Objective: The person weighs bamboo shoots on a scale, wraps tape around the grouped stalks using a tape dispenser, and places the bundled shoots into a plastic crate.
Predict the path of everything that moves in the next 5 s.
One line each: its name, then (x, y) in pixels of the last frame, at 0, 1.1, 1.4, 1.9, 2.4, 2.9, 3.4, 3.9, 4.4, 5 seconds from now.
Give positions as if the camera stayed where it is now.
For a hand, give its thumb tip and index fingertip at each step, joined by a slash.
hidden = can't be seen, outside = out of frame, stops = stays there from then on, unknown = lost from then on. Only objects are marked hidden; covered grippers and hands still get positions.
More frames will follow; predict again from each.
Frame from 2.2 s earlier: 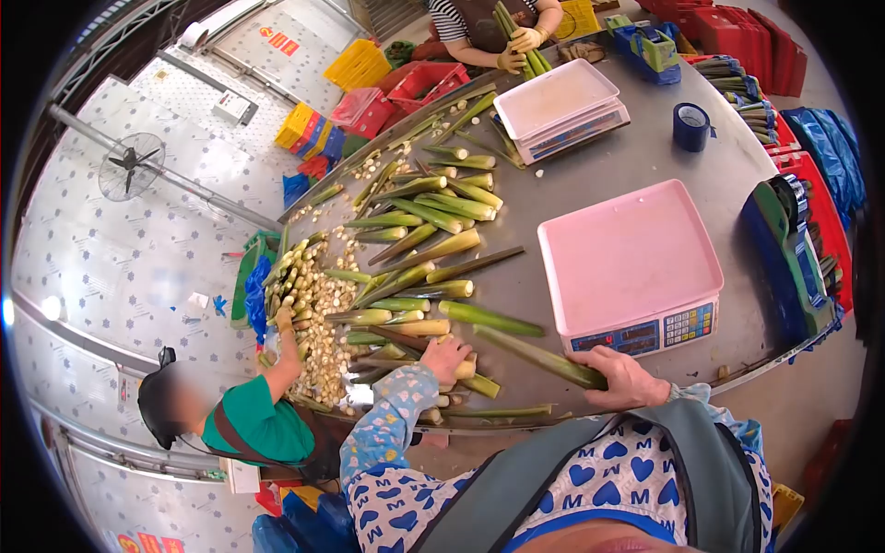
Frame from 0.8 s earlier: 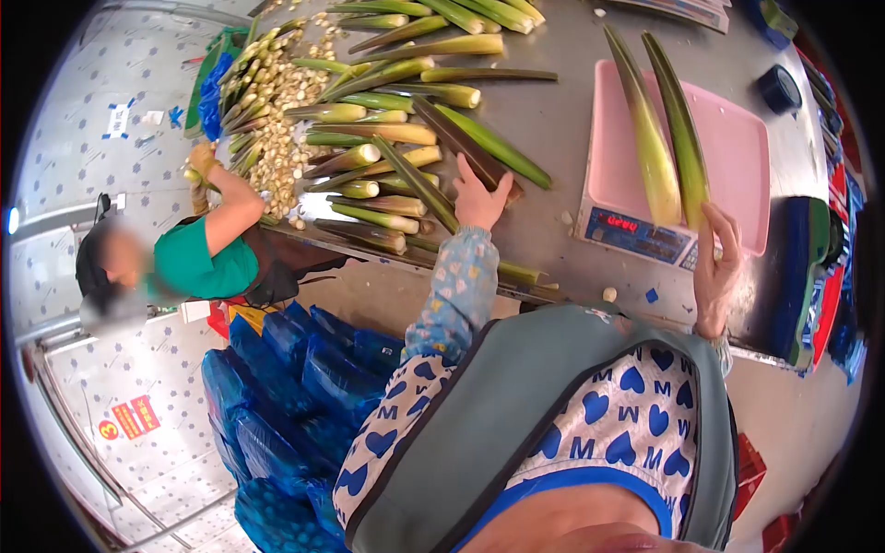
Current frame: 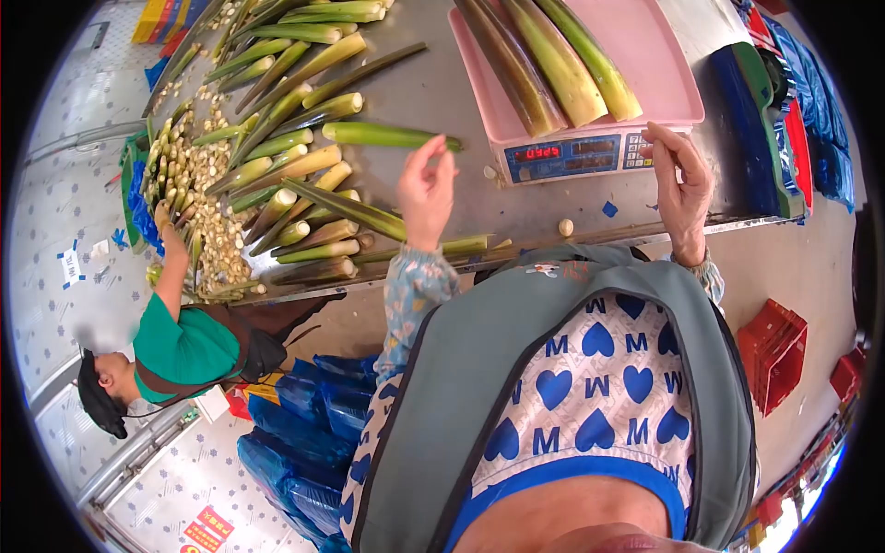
bunch of bamboo shoots: (553, 62) (553, 62) (553, 62) (553, 62) (553, 62) (553, 62) (534, 52) (406, 83) (386, 207) (392, 222)
long dark green bamboo shoot: (348, 209) (338, 201) (427, 145) (532, 58) (539, 69) (539, 69) hidden hidden hidden hidden
left hand: (447, 156)/(441, 139) (399, 213)/(378, 209) (454, 206)/(448, 180) (465, 224)/(457, 210) (467, 223)/(459, 211) (435, 140)/(429, 123) (524, 31)/(460, 24) (447, 136)/(430, 91) (432, 227)/(375, 182) (431, 224)/(387, 185)
right hand: (654, 147)/(647, 128) (524, 222)/(514, 208) (484, 210)/(476, 171) (565, 89)/(569, 64) (592, 88)/(591, 71) (638, 62)/(635, 48) (564, 32)/(571, 31) (442, 191)/(464, 87) (422, 233)/(421, 159) (428, 245)/(422, 190)

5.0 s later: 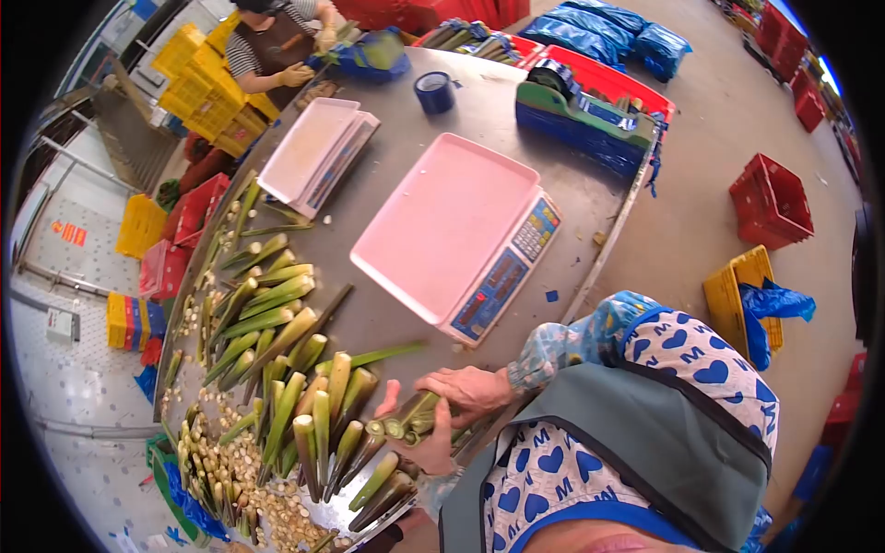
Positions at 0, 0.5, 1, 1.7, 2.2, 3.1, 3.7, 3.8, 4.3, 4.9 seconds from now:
bunch of bamboo shoots: (409, 420) (443, 410) (589, 68) (589, 100) (590, 96) (593, 92) (601, 103) stops
left hand: (434, 402)/(387, 396) (369, 458)/(364, 437) (544, 84)/(542, 83) (562, 132)/(552, 146) (597, 115)/(578, 81) (611, 111)/(575, 104) (617, 117)/(577, 105) (618, 118)/(578, 104) (623, 118)/(585, 97) (623, 116)/(587, 97)
right hand: (450, 423)/(417, 389) (602, 219)/(583, 211) (640, 129)/(639, 124) (579, 84)/(580, 80) (565, 83)/(565, 83) (578, 84)/(585, 89) (578, 84)/(572, 85) (585, 90)/(578, 89) (589, 87)/(577, 84) (591, 91)/(579, 99)

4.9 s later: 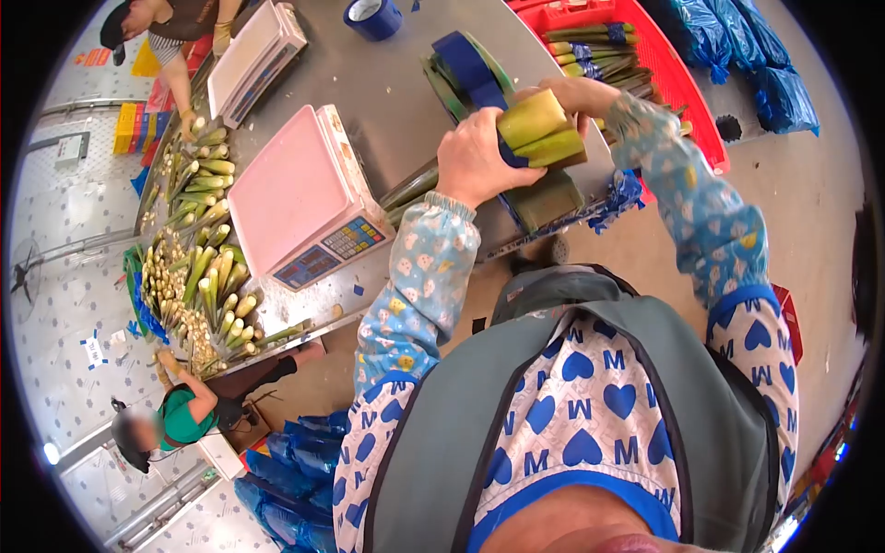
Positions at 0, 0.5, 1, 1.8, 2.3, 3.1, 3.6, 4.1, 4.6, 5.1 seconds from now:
bunch of bamboo shoots: (509, 144) (498, 152) (509, 149) (555, 269) (569, 251) (553, 281) (578, 268) (627, 244) (643, 57) (614, 70)
left hand: (539, 169)/(499, 115) (538, 167)/(511, 98) (540, 181)/(507, 117) (508, 309)/(507, 258) (546, 300)/(529, 255) (527, 311)/(534, 264) (546, 301)/(559, 247) (641, 272)/(669, 234) (582, 265)/(581, 250) (545, 274)/(541, 260)
right hand: (531, 103)/(518, 100) (527, 86)/(531, 85) (548, 121)/(531, 109) (609, 205)/(599, 217) (605, 197)/(592, 186) (612, 302)/(591, 231) (639, 319)/(632, 299) (648, 274)/(659, 209) (661, 74)/(663, 37) (659, 152)/(662, 144)

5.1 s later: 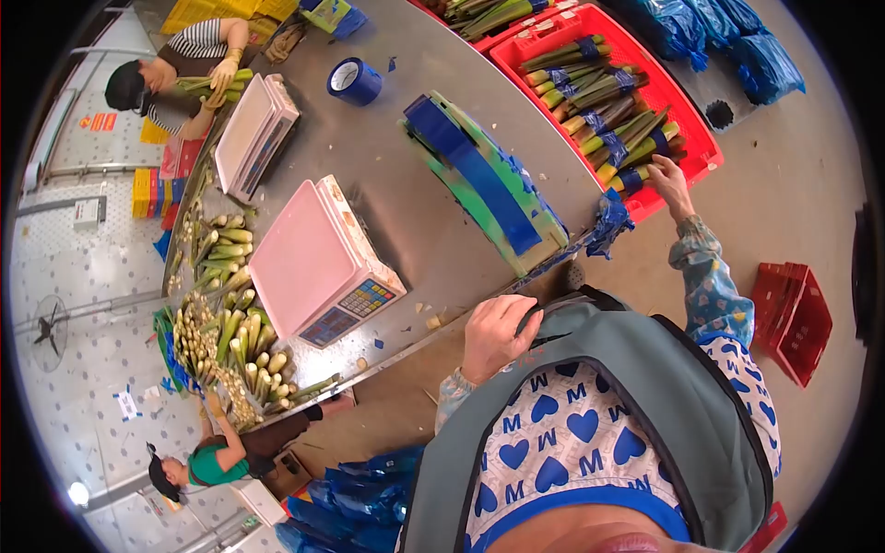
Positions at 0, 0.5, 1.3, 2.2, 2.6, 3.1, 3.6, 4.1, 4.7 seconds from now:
bunch of bamboo shoots: hidden hidden (252, 396) (255, 397) (259, 403) (267, 278) (287, 270) stops
left hand: (538, 314)/(532, 302) (477, 358)/(470, 354) (267, 395)/(273, 392) (259, 398)/(265, 387) (273, 402)/(278, 394) (277, 314)/(280, 300) (277, 323)/(267, 309) (279, 350)/(276, 341) (309, 356)/(308, 348)
right hand: (646, 164)/(649, 154) (681, 100)/(668, 83) (242, 397)/(241, 387) (254, 391)/(258, 369) (268, 397)/(254, 381) (266, 281)/(274, 257) (296, 282)/(291, 255) (305, 273)/(303, 251) (310, 261)/(312, 242)

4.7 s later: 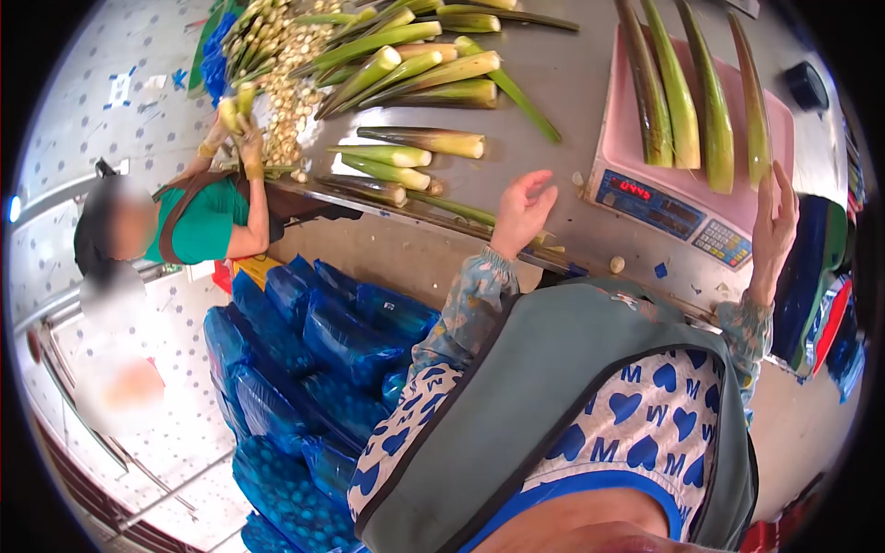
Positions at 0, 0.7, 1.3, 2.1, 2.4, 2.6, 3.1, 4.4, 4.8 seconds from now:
bunch of bamboo shoots: (694, 104) (694, 104) (709, 94) (744, 146) (763, 182) (776, 164) hidden (715, 116) (729, 113)
slender green bamboo shoot: (675, 86) (675, 86) (671, 137) (733, 165) (755, 178) (721, 169) (630, 155) (528, 110) (528, 110)
brown and yellow bamboo shoot: (426, 140) (523, 81) (652, 82) hidden hidden hidden (684, 97) (684, 97) hidden
left hand: (555, 193)/(546, 174) (530, 117)/(569, 93) (631, 134)/(673, 126) (692, 91)/(734, 131) (277, 293)/(423, 235) (676, 387)/(704, 332) (181, 37)/outside (666, 117)/(640, 60) (698, 93)/(681, 77)
right hand: (767, 180)/(774, 164) (757, 172)/(776, 150) (675, 139)/(694, 98) (767, 195)/(761, 174) (765, 194)/(758, 170) (755, 202)/(751, 179) (664, 244)/(667, 198) (757, 139)/(770, 122) (723, 129)/(724, 103)

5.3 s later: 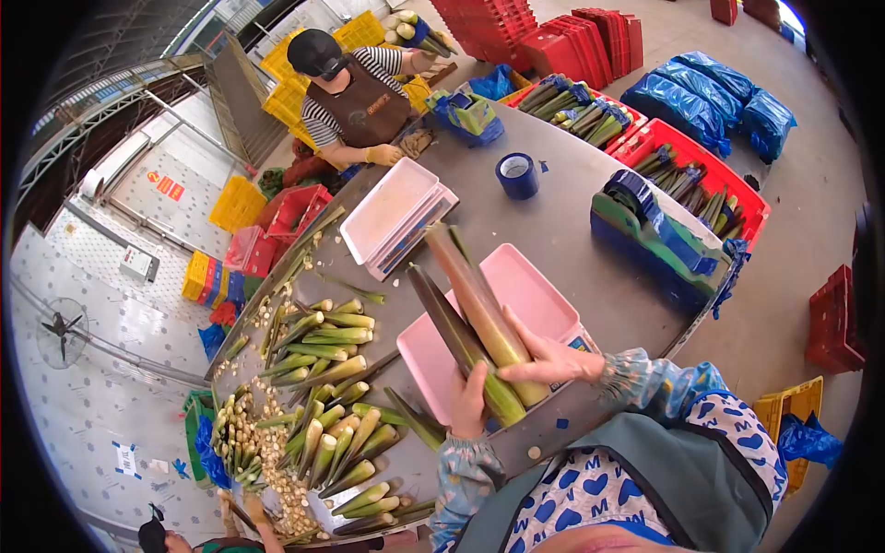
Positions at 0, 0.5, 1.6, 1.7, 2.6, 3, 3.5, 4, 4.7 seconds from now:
bunch of bamboo shoots: (477, 325) (592, 340) (677, 273) (678, 270) (662, 213) (694, 215) (681, 207) stops
left hand: (478, 362)/(478, 347) (604, 387)/(573, 348) (669, 286)/(639, 266) (672, 282)/(644, 262) (589, 263)/(594, 259) (623, 269)/(621, 267) (692, 241)/(677, 229) (654, 209)/(645, 210) (647, 216)/(640, 224)
right hand: (503, 373)/(507, 308) (593, 417)/(612, 319) (648, 330)/(637, 273) (647, 328)/(637, 271) (711, 275)/(710, 268) (705, 230)/(700, 224) (673, 210)/(675, 203) (677, 213)/(680, 206) (688, 230)/(689, 223)

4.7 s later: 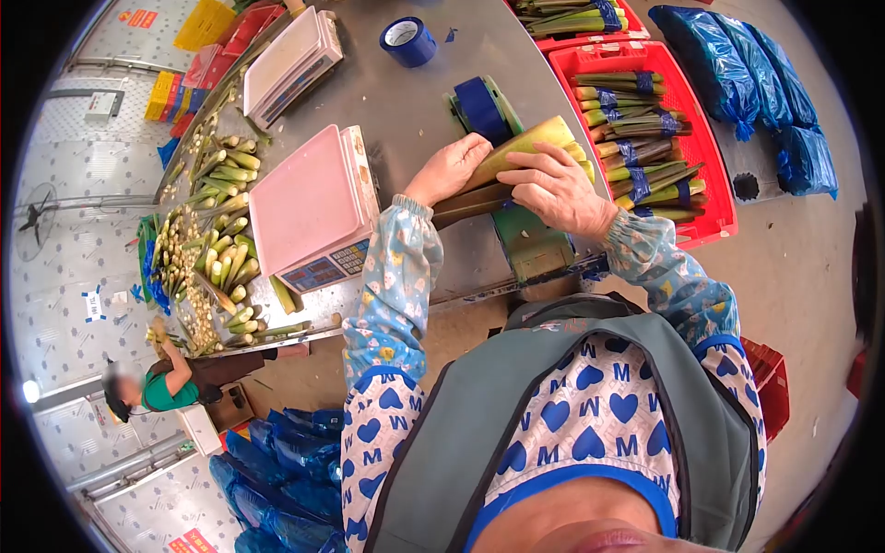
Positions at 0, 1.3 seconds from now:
bunch of bamboo shoots: (501, 173) (510, 212)
left hand: (489, 148)/(486, 151) (533, 234)/(506, 185)
right hand: (521, 197)/(522, 192) (504, 158)/(512, 151)

